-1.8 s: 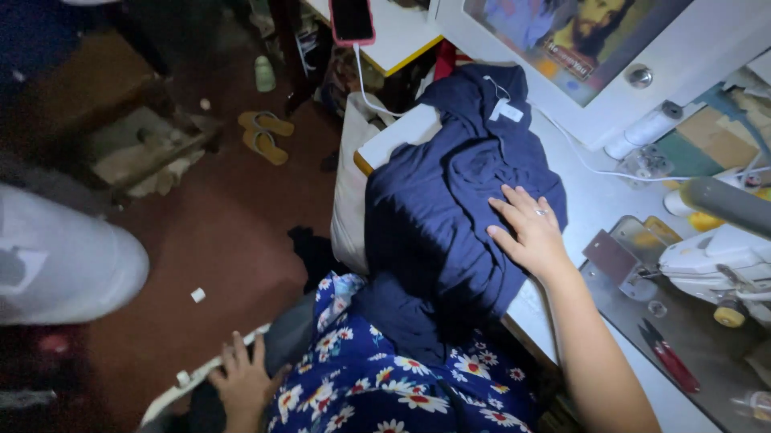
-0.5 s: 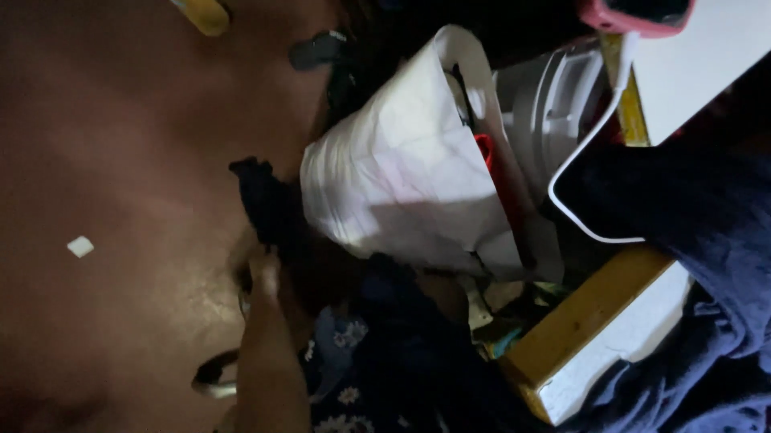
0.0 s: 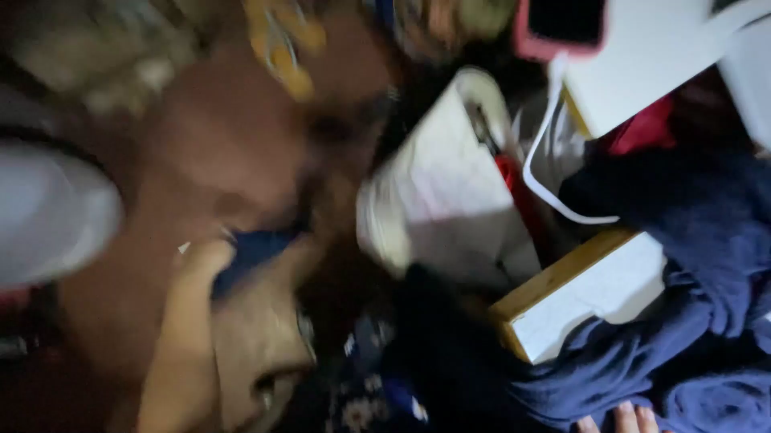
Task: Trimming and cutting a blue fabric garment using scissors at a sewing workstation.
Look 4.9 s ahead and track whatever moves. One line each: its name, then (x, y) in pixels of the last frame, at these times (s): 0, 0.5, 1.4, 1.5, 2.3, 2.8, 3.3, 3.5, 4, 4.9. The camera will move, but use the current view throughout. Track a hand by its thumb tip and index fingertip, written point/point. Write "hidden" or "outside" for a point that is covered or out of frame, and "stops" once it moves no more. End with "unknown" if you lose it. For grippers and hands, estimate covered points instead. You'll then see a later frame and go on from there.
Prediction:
navy blue shirt: (651, 325) (651, 325) (651, 325) (651, 325) (591, 344) (672, 376) outside outside outside outside
small navy fabric piece: (251, 255) (195, 293) outside outside outside outside outside outside hidden hidden
left hand: (144, 237)/(150, 234) (151, 233)/(150, 220) outside outside outside outside unknown

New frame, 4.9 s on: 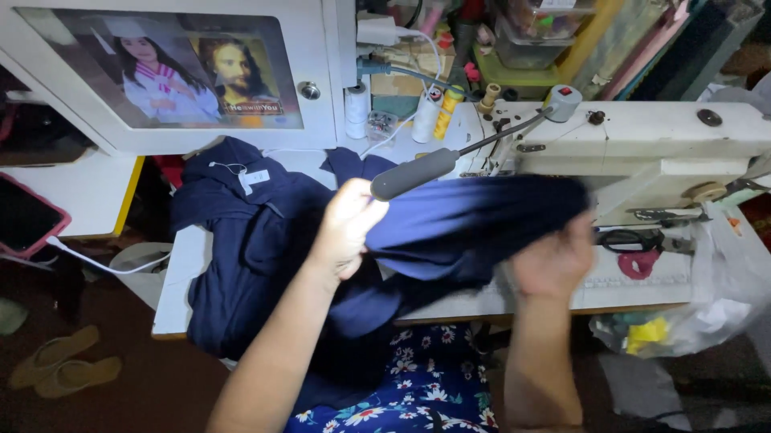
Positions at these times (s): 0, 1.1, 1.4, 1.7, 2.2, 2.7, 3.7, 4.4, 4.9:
navy blue shirt: (325, 253) (310, 265) (296, 263) (291, 261) (298, 267) (305, 271) (310, 272) stops
left hand: (386, 196)/(383, 196) (318, 258)/(308, 222) (329, 264)/(323, 227) (321, 275)/(315, 249) (283, 216)/(286, 215) (315, 242)/(315, 236) (300, 239)/(298, 235) (319, 243)/(304, 225) (304, 241)/(296, 222)
right hand: (580, 217)/(562, 220) (424, 266)/(429, 255) (370, 267)/(364, 240) (349, 274)/(350, 266) (306, 235)/(301, 226) (314, 246)/(315, 229) (324, 231)/(322, 219) stops

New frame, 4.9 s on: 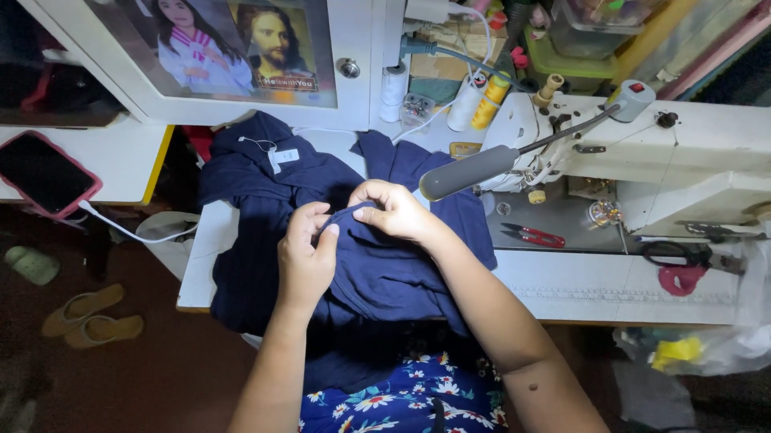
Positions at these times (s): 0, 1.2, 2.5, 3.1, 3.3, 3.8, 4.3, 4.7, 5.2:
navy blue shirt: (337, 259) (302, 256) (370, 245) (369, 251) (357, 248) (359, 245) stops
small sewing pin: hidden hidden hidden hidden hidden (595, 221) (540, 211) (492, 202) (428, 190)
left hand: (332, 226)/(326, 207) (146, 224)/(180, 200) (389, 181)/(404, 168) (395, 186)/(408, 176) (399, 187)/(410, 177) (403, 184)/(407, 166) (404, 188)/(405, 161) stops
right hand: (350, 212)/(349, 207) (317, 224)/(324, 212) (473, 231)/(472, 225) (615, 212)/(618, 210) (615, 217)/(619, 217) (602, 226)/(601, 228) (445, 209)/(446, 216) (432, 192)/(433, 199) (438, 186)/(435, 196)

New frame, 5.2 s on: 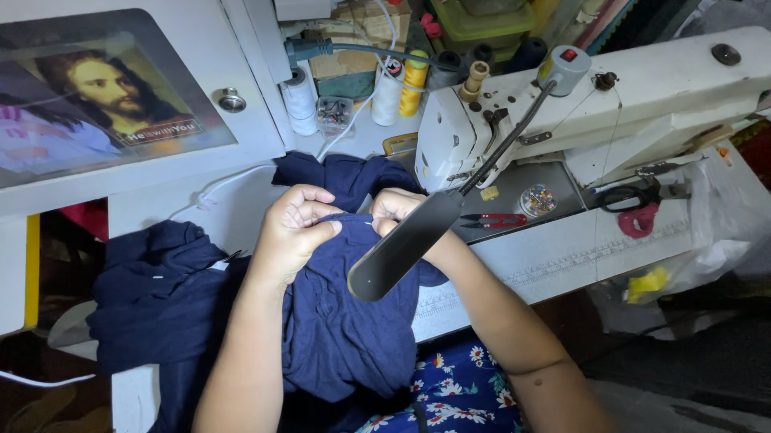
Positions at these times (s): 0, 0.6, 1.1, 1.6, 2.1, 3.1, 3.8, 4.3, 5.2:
navy blue shirt: (307, 307) (307, 310) (305, 312) (307, 309) (309, 309) (311, 323) (279, 325) (301, 354) (253, 303)
left hand: (342, 227)/(334, 198) (340, 223)/(333, 195) (350, 235)/(346, 201) (334, 231)/(333, 199) (338, 228)/(341, 199) (316, 255)/(299, 232) (316, 387)/(285, 383) outside (303, 293)/(295, 287)
right hand: (377, 214)/(377, 228) (366, 215)/(368, 225) (361, 225)/(367, 232) (366, 215)/(372, 223) (362, 216)/(370, 218) (363, 191)/(363, 179) (371, 199)/(374, 187) (519, 210)/(528, 201) (439, 251)/(438, 240)

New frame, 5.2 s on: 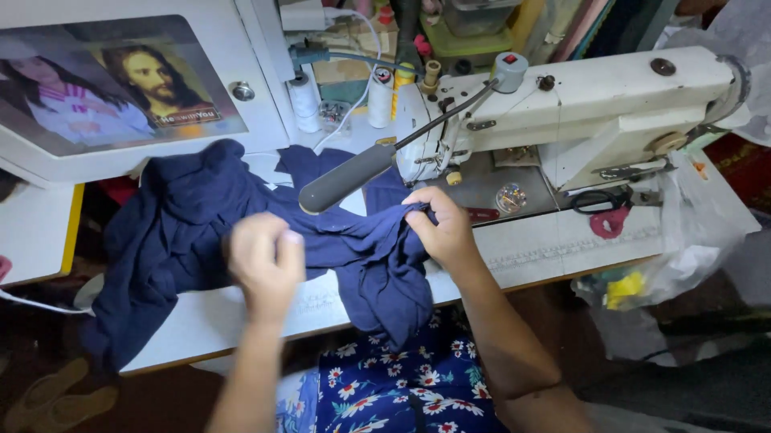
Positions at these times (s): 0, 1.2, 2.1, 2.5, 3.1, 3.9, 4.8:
navy blue shirt: (253, 235) (251, 266) (252, 274) (256, 268) (253, 274) (255, 262) (261, 261)
left hand: (294, 236)/(287, 228) (369, 347)/(361, 340) (264, 335)/(263, 331) (297, 264)/(292, 257) (346, 347)/(329, 342) (350, 266)/(349, 250) (356, 237)/(352, 211)
right hand: (406, 210)/(404, 200) (428, 219)/(425, 211) (445, 245)/(446, 235) (412, 227)/(412, 219) (415, 230)/(413, 222) (413, 229)/(414, 217) (399, 227)/(401, 216)

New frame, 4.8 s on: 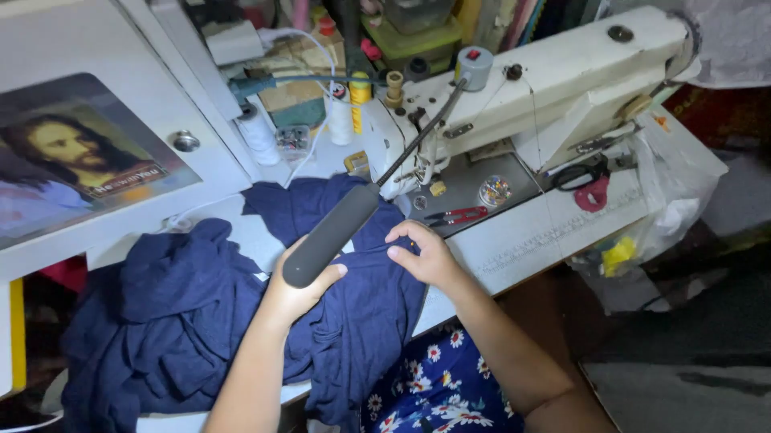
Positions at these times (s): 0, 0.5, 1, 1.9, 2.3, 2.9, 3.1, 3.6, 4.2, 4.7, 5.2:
navy blue shirt: (247, 319) (219, 315) (211, 318) (230, 324) (255, 349) (259, 340) (249, 328) (275, 306) (280, 306) (245, 326) (220, 335)
scissors with black and pink handles: (590, 178) (590, 178) (590, 178) (590, 178) (590, 178) (590, 178) (590, 178) (590, 178) (606, 194) (602, 218) (589, 222)
blue power plug with cord: (251, 85) (251, 85) (260, 88) (298, 180) stops
left hand: (345, 267)/(334, 240) (339, 254)/(337, 244) (339, 264)/(336, 247) (334, 286)/(331, 252) (342, 310)/(341, 282) (346, 300)/(350, 293) (343, 294)/(349, 280) (353, 309)/(352, 302) (369, 288)/(359, 282) (327, 290)/(337, 282) (317, 290)/(332, 292)
right hand: (388, 246)/(388, 234) (288, 106)/(277, 105) (285, 82)/(285, 89) (367, 251)/(348, 235) (395, 262)/(402, 257) (401, 280)/(398, 270) (406, 269)/(402, 265) (475, 268)/(470, 265) (589, 203)/(597, 200) (616, 246)/(620, 235) (605, 270)/(596, 247)

